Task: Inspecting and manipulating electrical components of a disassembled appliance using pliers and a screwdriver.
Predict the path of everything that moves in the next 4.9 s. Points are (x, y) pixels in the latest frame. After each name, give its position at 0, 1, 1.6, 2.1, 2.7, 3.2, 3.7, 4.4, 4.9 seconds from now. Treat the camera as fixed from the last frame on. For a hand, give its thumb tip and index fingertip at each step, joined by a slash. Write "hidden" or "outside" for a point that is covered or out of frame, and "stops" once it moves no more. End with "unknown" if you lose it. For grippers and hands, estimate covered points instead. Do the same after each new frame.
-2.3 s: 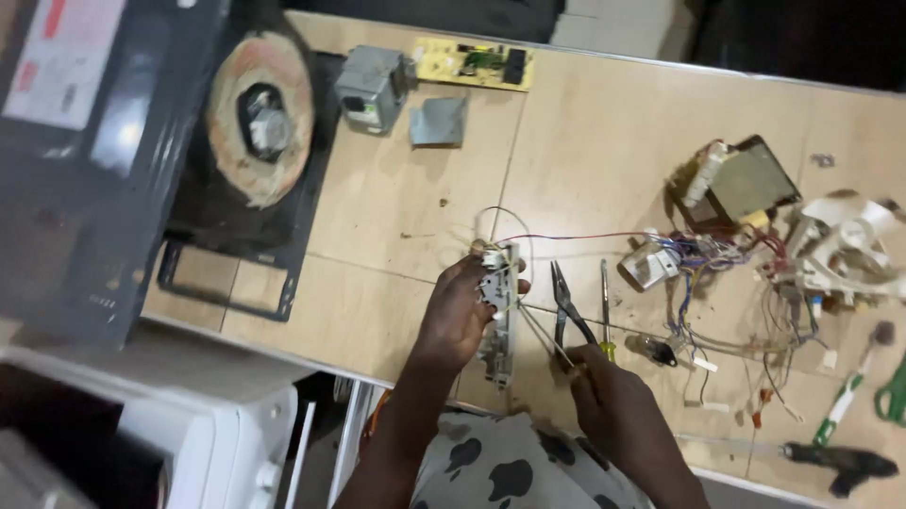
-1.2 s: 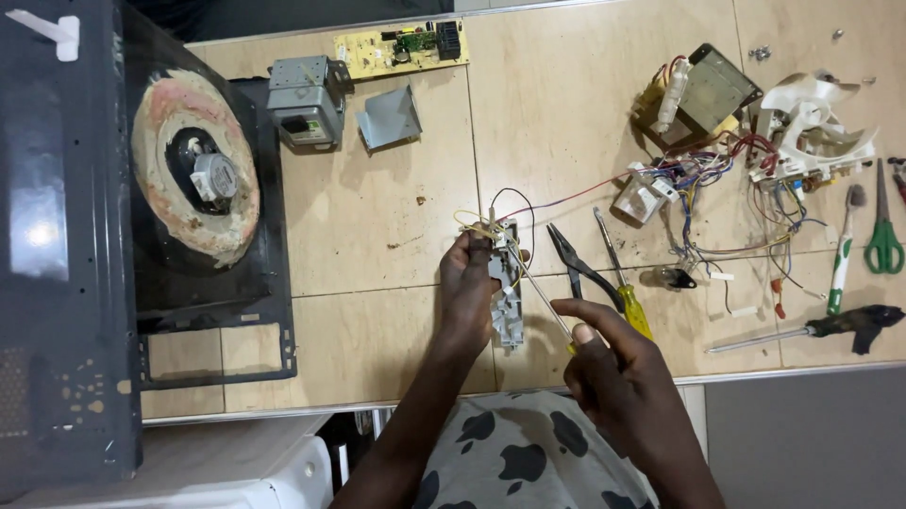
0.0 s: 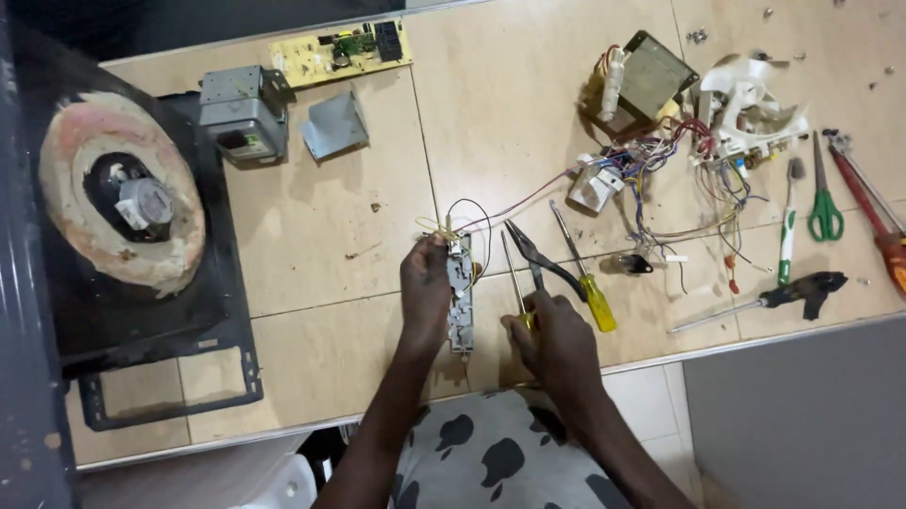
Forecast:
thin yellow-handled screwdriver: (520, 300) (498, 309) stops
large yellow-handled flathead screwdriver: (582, 269) (517, 312) (513, 290) (505, 260) (530, 251) (554, 287) (537, 275) (499, 313) (494, 307)
left hand: (437, 234)/(448, 256) (433, 234)/(447, 235) (433, 236)/(443, 234) (439, 246)/(453, 243) (441, 243)/(455, 240) (438, 237)/(458, 247) (449, 237)/(459, 237) (433, 230)/(452, 234) (446, 229)/(464, 250)
right hand: (511, 325)/(524, 311) (528, 333)/(522, 299) (527, 304)/(512, 277) (519, 268)/(505, 257) (538, 249)/(518, 247) (563, 292)/(561, 304) (539, 270)/(535, 296) (515, 351)/(496, 298) (503, 344)/(496, 307)

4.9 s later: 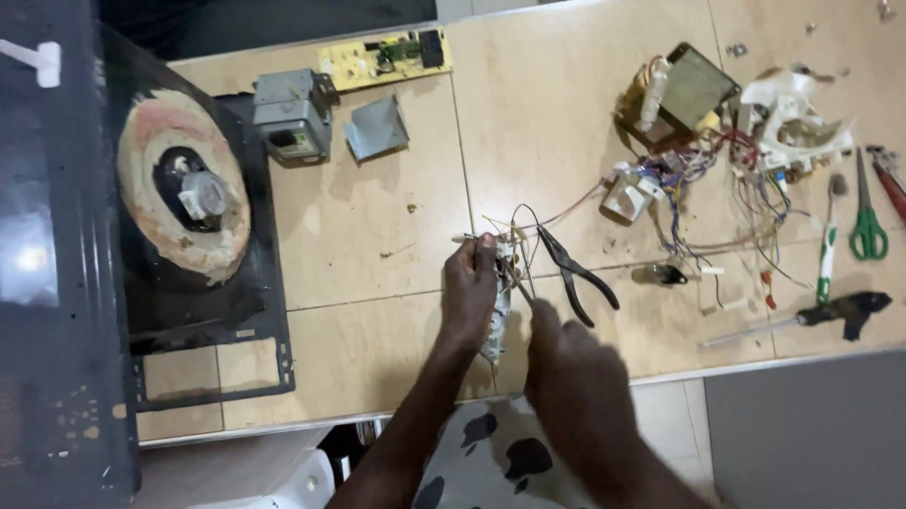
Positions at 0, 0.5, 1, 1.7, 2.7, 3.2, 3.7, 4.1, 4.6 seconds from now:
white plastic latch switch bracket: (498, 298) (495, 299) (489, 256) (487, 263) (499, 264) (495, 268) (487, 274) (478, 278) (482, 298)
large yellow-handled flathead screwdriver: (538, 311) (570, 313) (600, 297) (582, 288) (583, 295) (565, 288) (544, 317) (632, 320) (630, 299)
left hand: (489, 234)/(504, 256) (482, 235)/(495, 243) (497, 254)/(490, 245) (495, 250)/(486, 257) (497, 244)/(489, 259) (493, 247)/(486, 263) (504, 256)/(495, 263) (480, 229)/(479, 251) (480, 230)/(502, 236)
right hand: (541, 349)/(537, 313) (580, 316)/(555, 309) (615, 317)/(602, 286) (588, 306)/(570, 283) (589, 323)/(563, 290) (573, 306)/(548, 284) (559, 347)/(555, 351) (616, 332)/(617, 324) (611, 315)/(630, 293)

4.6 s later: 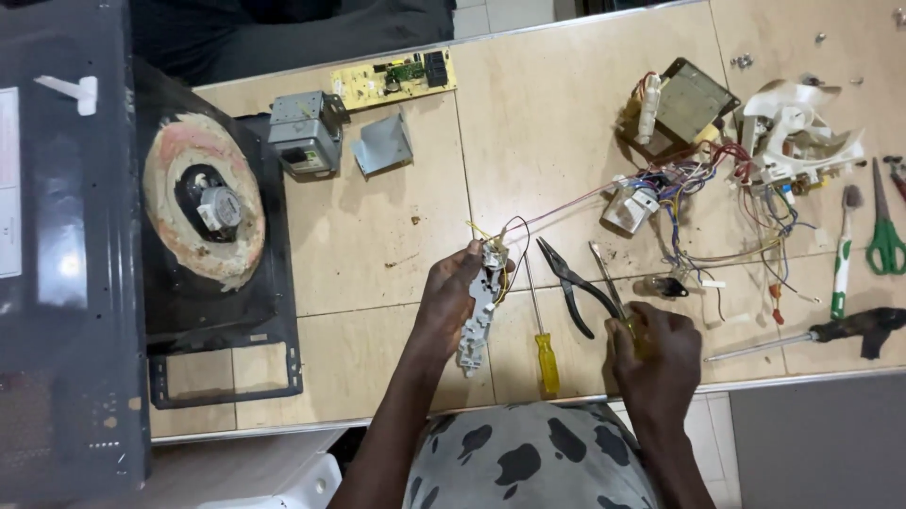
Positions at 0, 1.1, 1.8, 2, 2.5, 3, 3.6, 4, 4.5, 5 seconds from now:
white plastic latch switch bracket: (481, 307) (476, 307) (470, 312) (473, 315) (466, 316) (469, 310) (474, 311) (475, 294) (478, 295) (468, 311)
large yellow-handled flathead screwdriver: (623, 310) (588, 297) (588, 297) (588, 297) (611, 322) (610, 317) (617, 324) (568, 306) (591, 297) (534, 286)
black needle-nose pliers: (572, 281) (563, 331) (552, 307) (559, 308) (582, 294) stops
left hand: (479, 241)/(502, 247) (482, 258)/(481, 258) (473, 247)/(474, 257) (477, 257)/(475, 259) (478, 251)/(482, 268) (479, 291)/(489, 276) (490, 302)/(495, 270) (495, 289)/(506, 263) (499, 284)/(506, 257) (502, 291)/(510, 282)
right hand: (613, 326)/(633, 305) (595, 333)/(610, 344) (590, 309)/(590, 304) (590, 316)/(598, 304) (616, 354)/(636, 321) (613, 333)/(624, 316) (625, 331)/(620, 310) (569, 310)/(541, 291) (565, 300)/(554, 274) (512, 288)/(516, 270)

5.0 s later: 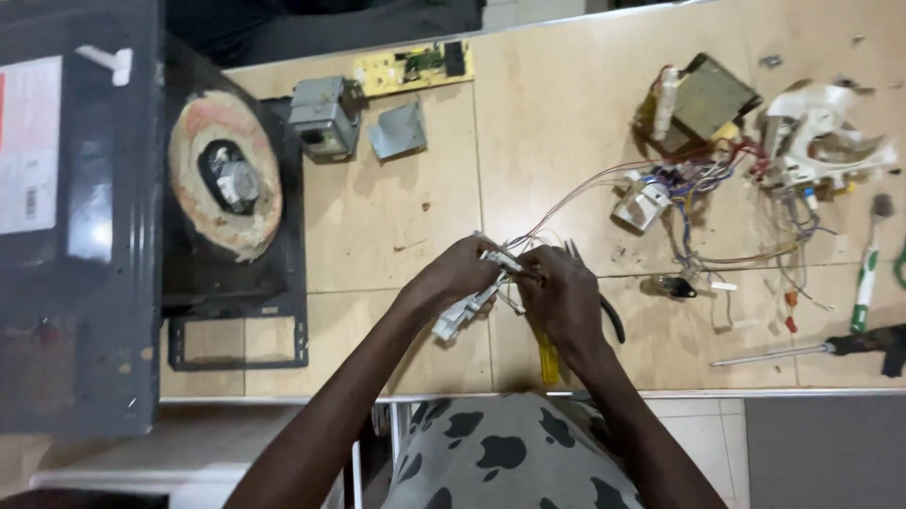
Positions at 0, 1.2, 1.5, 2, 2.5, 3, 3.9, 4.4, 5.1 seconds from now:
white plastic latch switch bracket: (471, 300) (460, 303) (464, 310) (486, 251) (508, 206) (470, 189) (483, 186) (493, 194) (494, 194)
large yellow-handled flathead screwdriver: (532, 274) (514, 271) (516, 265) (539, 236) (516, 252) (581, 274) (541, 234) (523, 219) (501, 205)
left hand: (505, 281)/(514, 274) (476, 286)/(484, 270) (484, 284)/(479, 266) (485, 286)/(454, 253) (501, 246)/(486, 228) (474, 234)/(480, 224) (481, 222)/(487, 210) stops
right hand: (517, 280)/(522, 263) (529, 282)/(511, 269) (526, 273)/(515, 266) (520, 258)/(527, 250) (509, 258)/(516, 249) (644, 292)/(614, 241) (529, 239)/(545, 227) (513, 207)/(532, 217) (499, 206)/(520, 215)

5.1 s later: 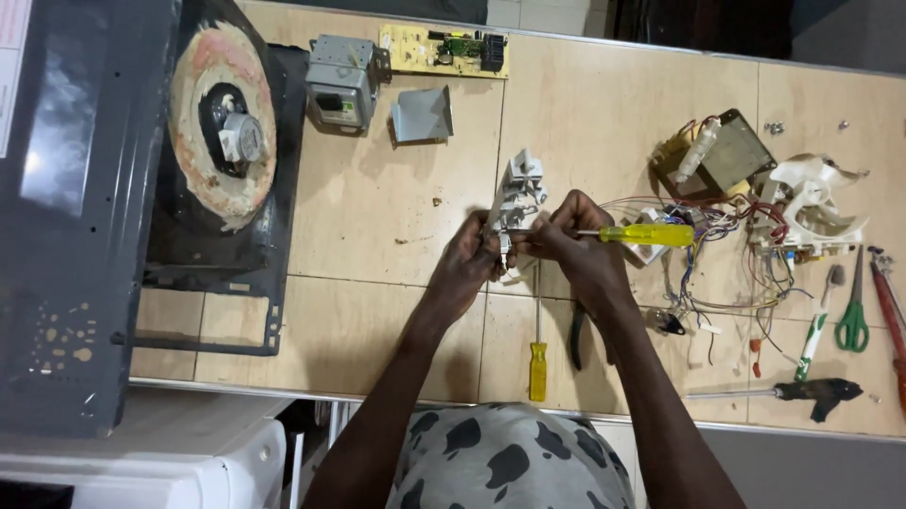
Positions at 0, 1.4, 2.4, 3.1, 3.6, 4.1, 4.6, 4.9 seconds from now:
white plastic latch switch bracket: (518, 202) (519, 196) (515, 184) (513, 195) (507, 193) (508, 190) (509, 202) (512, 198)
large yellow-handled flathead screwdriver: (597, 233) (580, 233) (565, 192) (512, 208) (543, 223) (639, 298) (624, 295) (624, 295)
black needle-nose pliers: (579, 322) (579, 322) (579, 322) (579, 322) (579, 322) (579, 322) (581, 316) (571, 298)
right hand: (530, 218)/(549, 231) (533, 228)/(557, 232) (523, 218)/(549, 218) (514, 241)/(539, 246) (563, 235)/(583, 246) (604, 343)/(616, 337) (591, 324)/(602, 305) (588, 314)/(565, 289)

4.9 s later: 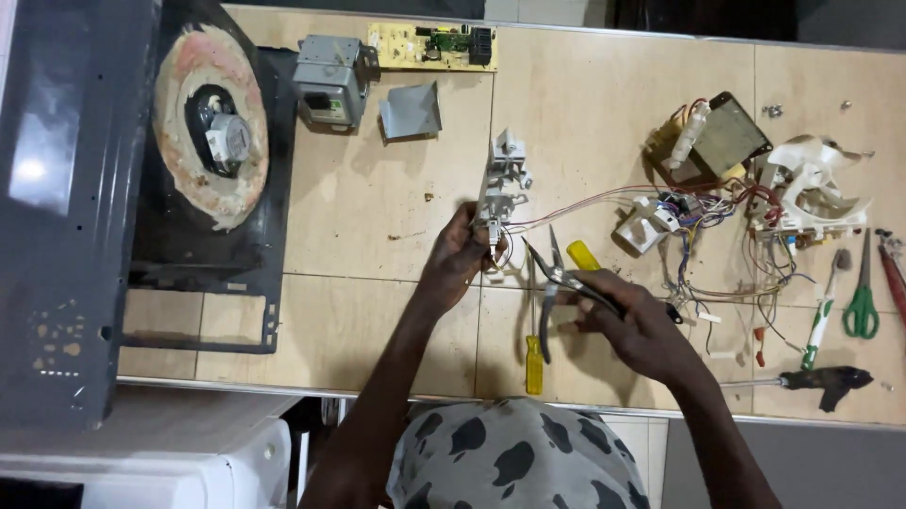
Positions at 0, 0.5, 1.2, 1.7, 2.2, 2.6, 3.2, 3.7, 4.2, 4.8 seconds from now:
white plastic latch switch bracket: (503, 185) (511, 191) (523, 201) (514, 186) (512, 185) (524, 193) (528, 196) (510, 202) (502, 189) (511, 195)
black needle-nose pliers: (561, 283) (574, 330) (541, 274) (523, 280) (534, 285) (543, 286) (538, 280) (536, 274) (536, 268) (528, 269)
left hand: (483, 231)/(492, 213) (490, 232)/(497, 215) (493, 231)/(503, 211) (488, 227)/(500, 207) (489, 225)/(500, 205) (497, 228)/(507, 207) (495, 232)/(505, 210) (494, 236)/(505, 217) (484, 216)/(505, 217) (492, 214)/(509, 214)
right hand: (581, 300)/(558, 275) (597, 348)/(565, 301) (570, 288)/(532, 249) (528, 306)/(514, 255) (545, 318)/(524, 276) (552, 305)/(529, 280) (554, 300)/(530, 279) (552, 299)/(530, 291) (544, 281)/(528, 278) (537, 285)/(524, 289)

